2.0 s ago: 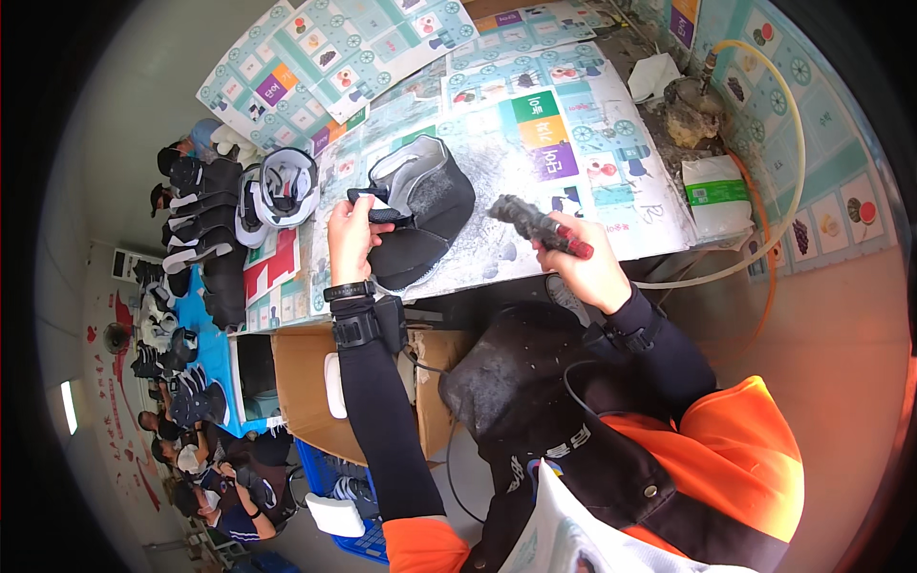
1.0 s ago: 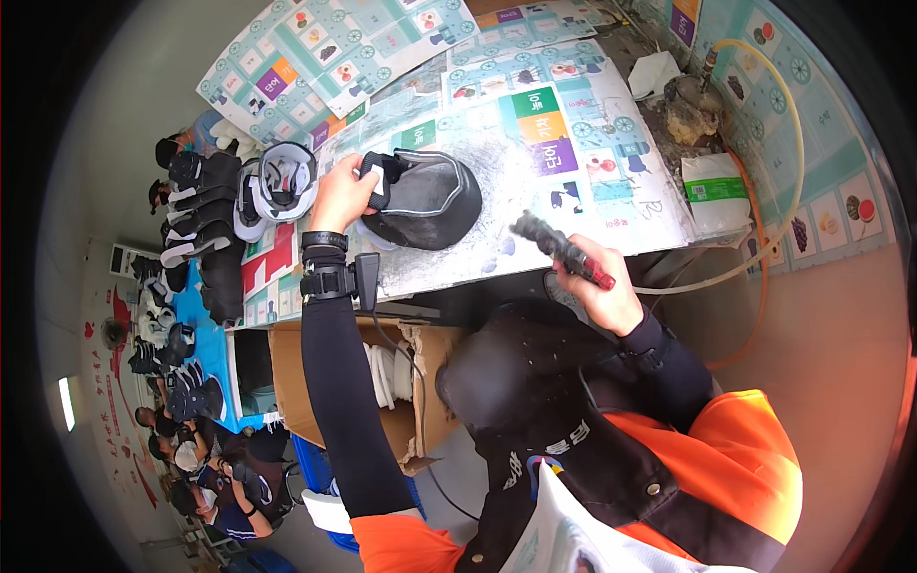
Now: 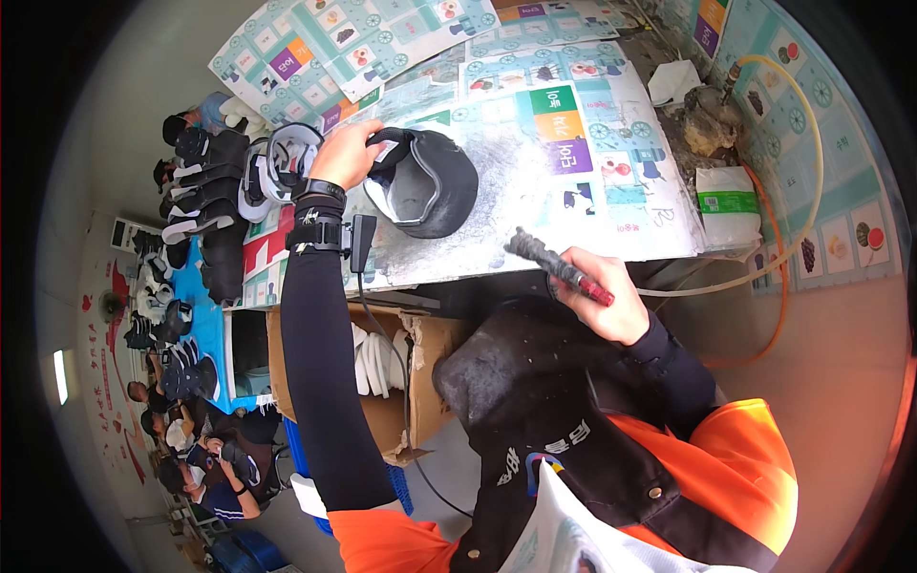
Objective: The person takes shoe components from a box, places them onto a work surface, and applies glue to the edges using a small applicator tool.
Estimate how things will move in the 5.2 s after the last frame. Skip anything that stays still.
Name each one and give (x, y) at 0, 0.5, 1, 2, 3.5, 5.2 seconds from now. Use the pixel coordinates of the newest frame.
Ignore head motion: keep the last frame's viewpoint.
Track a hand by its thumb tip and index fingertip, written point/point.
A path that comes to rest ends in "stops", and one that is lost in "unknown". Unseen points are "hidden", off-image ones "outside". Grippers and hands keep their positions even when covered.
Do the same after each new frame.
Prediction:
black shoe upper with grey lining: (424, 182) (423, 181) (420, 191) (394, 196) (409, 369) (409, 369)
glue spray gun with red knob: (559, 266) (540, 278) (537, 238) (509, 279) (619, 160) (619, 160)
left hand: (382, 144)/(378, 126) (377, 141)/(376, 125) (378, 152)/(386, 140) (351, 162)/(357, 144) (418, 399)/(401, 403) (432, 399)/(426, 405)
right hand: (568, 293)/(564, 284) (558, 298)/(550, 284) (547, 273)/(541, 258) (546, 293)/(535, 274) (455, 336)/(395, 310) (375, 367)/(324, 336)

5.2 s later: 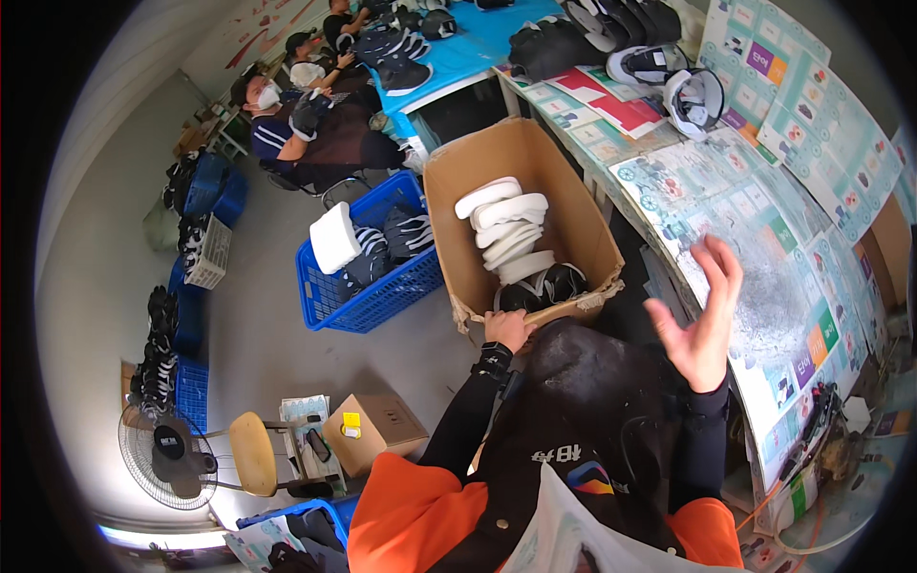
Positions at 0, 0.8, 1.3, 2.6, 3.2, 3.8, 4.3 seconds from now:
left hand: (535, 326)/(524, 322) (534, 327)/(522, 318) (541, 326)/(528, 322) (538, 325)/(524, 313) (537, 326)/(490, 260) (493, 233)/(584, 187) (469, 185)/(473, 181)
right hand: (663, 303)/(696, 248) (681, 334)/(675, 278) (673, 328)/(673, 309) (717, 342)/(753, 284) (593, 304)/(627, 303) (763, 260)/(674, 204) (728, 209)/(747, 190)

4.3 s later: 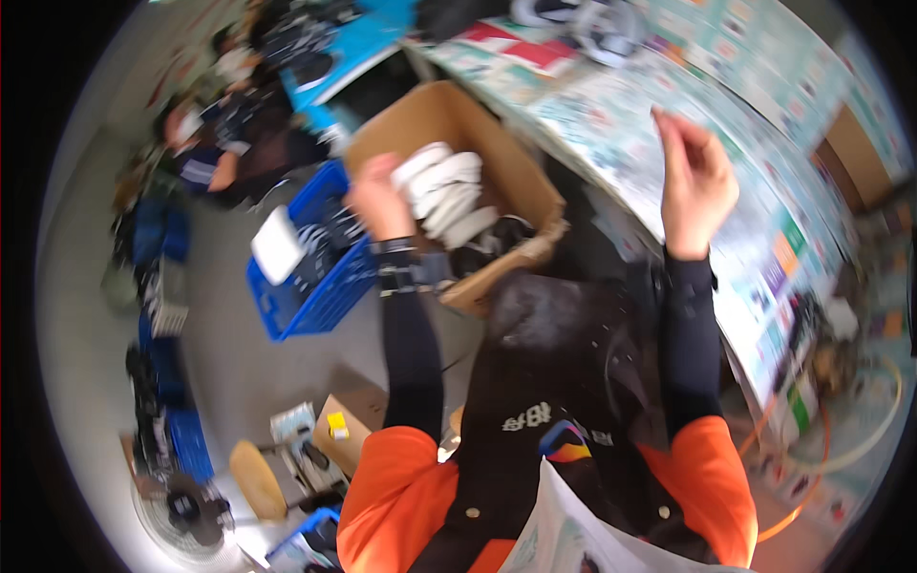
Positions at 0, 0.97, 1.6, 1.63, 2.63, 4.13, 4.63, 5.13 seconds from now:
black shoe upper with white lining: (608, 29) (627, 35) (571, 17) (559, 28) (527, 277) (597, 278) (659, 231) (755, 211)
left hand: (389, 166)/(393, 161) (585, 45)/(578, 55) (512, 103)/(521, 101) (507, 118)/(516, 114) (478, 290)/(475, 263) (495, 243)/(509, 242) (533, 194)/(558, 184) (699, 136)/(698, 147)
right hand: (655, 133)/(673, 111) (720, 324)/(725, 313) (730, 318)/(730, 313) (731, 317)/(731, 311) (571, 265)/(565, 236) (589, 267)/(577, 233) (649, 233)/(634, 232) (773, 298)/(790, 301)

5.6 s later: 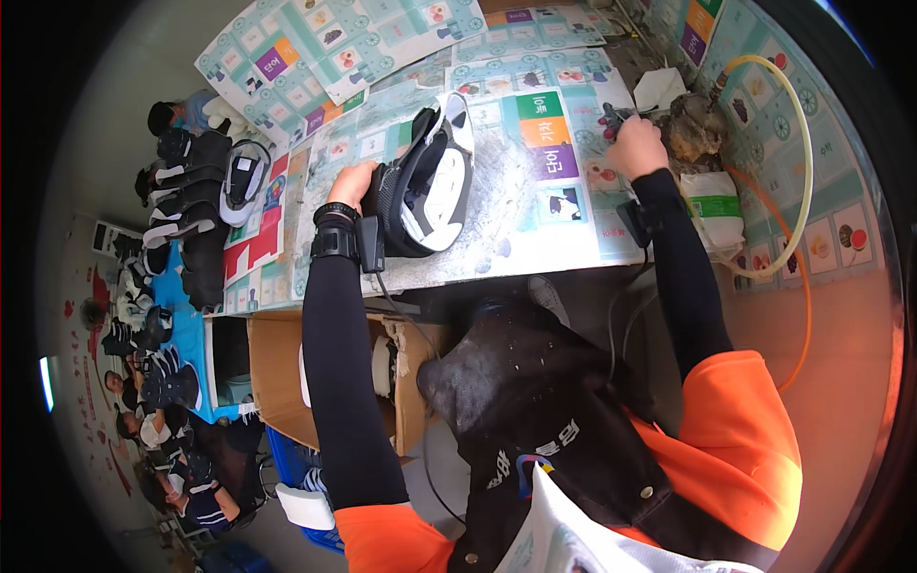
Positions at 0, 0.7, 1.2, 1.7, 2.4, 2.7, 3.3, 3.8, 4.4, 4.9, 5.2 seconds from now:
black shoe upper with white lining: (426, 183) (426, 182) (429, 181) (431, 184) (431, 189) (427, 190) (418, 158) (418, 154) (418, 161) stops
glue spray gun with red knob: (619, 125) (517, 188) (510, 197) (500, 201) (511, 224) (518, 219) (536, 182) (536, 177) (494, 191) (502, 189) (502, 184)
left hand: (375, 162)/(381, 170) (389, 156)/(385, 169) (386, 160)/(384, 170) (387, 157)/(389, 168) (387, 158)/(392, 164) (385, 159)/(393, 165) (366, 133)/(377, 134) (363, 127)/(374, 130) (359, 159)/(369, 136) (361, 156)/(379, 132) (373, 129)/(381, 139)
right hand: (616, 149)/(626, 138) (528, 220)/(521, 193) (530, 205)/(519, 197) (512, 230)/(506, 211) (529, 245)/(522, 228) (532, 245)/(525, 227) (548, 209)/(544, 191) (541, 205)/(534, 190) (513, 206)/(504, 194) (521, 197)/(515, 194) (513, 188)/(517, 189)

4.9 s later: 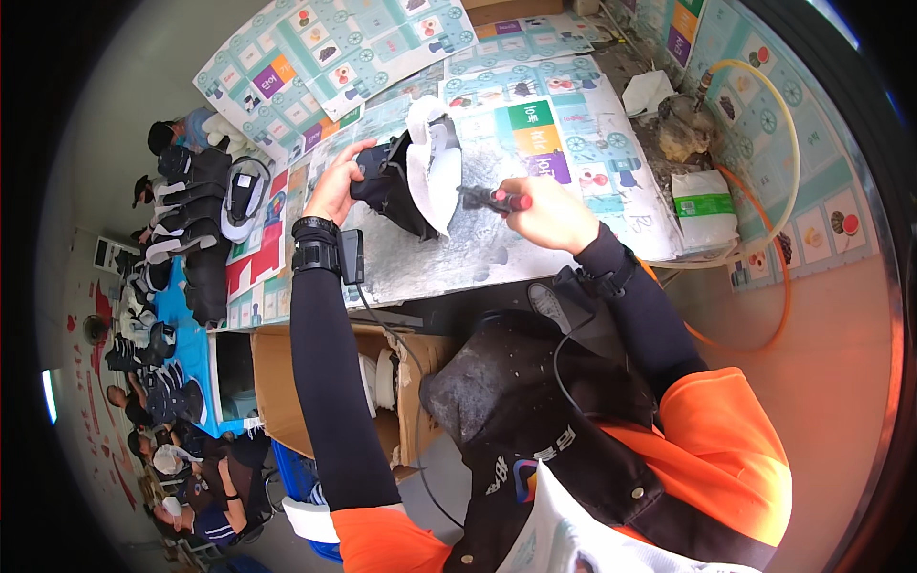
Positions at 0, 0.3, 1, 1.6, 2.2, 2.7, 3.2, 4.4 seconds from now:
black shoe upper with white lining: (414, 170) (413, 175) (413, 196) (404, 231) (403, 238) (393, 256) (391, 266) (398, 267)
glue spray gun with red knob: (494, 199) (494, 194) (494, 193) (476, 213) (487, 213) (483, 242) (472, 268) (481, 246)
left hand: (357, 172)/(373, 148) (367, 145)/(375, 154) (377, 157)/(377, 168) (361, 191)/(362, 191) (357, 201)/(357, 194) (345, 223)/(348, 210) (342, 211)/(352, 208) (349, 215)/(354, 212)
right hand: (513, 206)/(508, 203) (505, 198)/(509, 198) (514, 210)/(505, 207) (494, 232)/(486, 227) (498, 238)/(491, 225) (502, 262)/(497, 253) (494, 282)/(489, 277) (503, 268)/(495, 259)

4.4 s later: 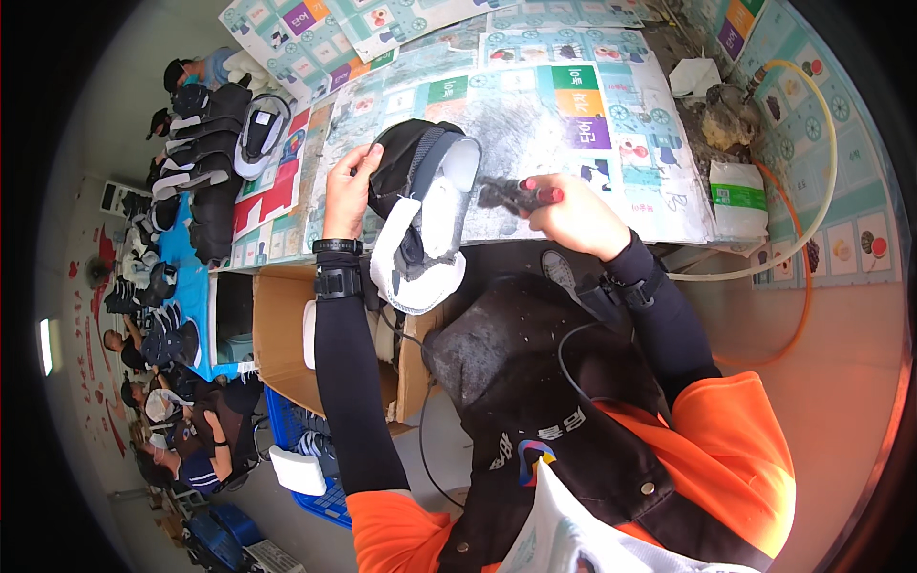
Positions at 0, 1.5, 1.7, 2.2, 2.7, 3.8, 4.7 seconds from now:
black shoe upper with white lining: (423, 209) (426, 147) (437, 135) (425, 148) (402, 108) (411, 104) (412, 100)
glue spray gun with red knob: (519, 195) (575, 166) (544, 155) (503, 171) (539, 170) (567, 143) (576, 149)
left hand: (378, 149)/(383, 147) (448, 101)/(440, 92) (458, 101)/(454, 89) (458, 100)/(448, 92) (450, 110)/(443, 108) (485, 99)/(473, 90) (492, 102)/(476, 92)
right hand: (538, 221)/(530, 211) (596, 199)/(584, 185) (558, 178)/(549, 170) (528, 179)/(522, 176) (544, 202)/(537, 177) (583, 169)/(566, 154) (590, 179)/(572, 159)

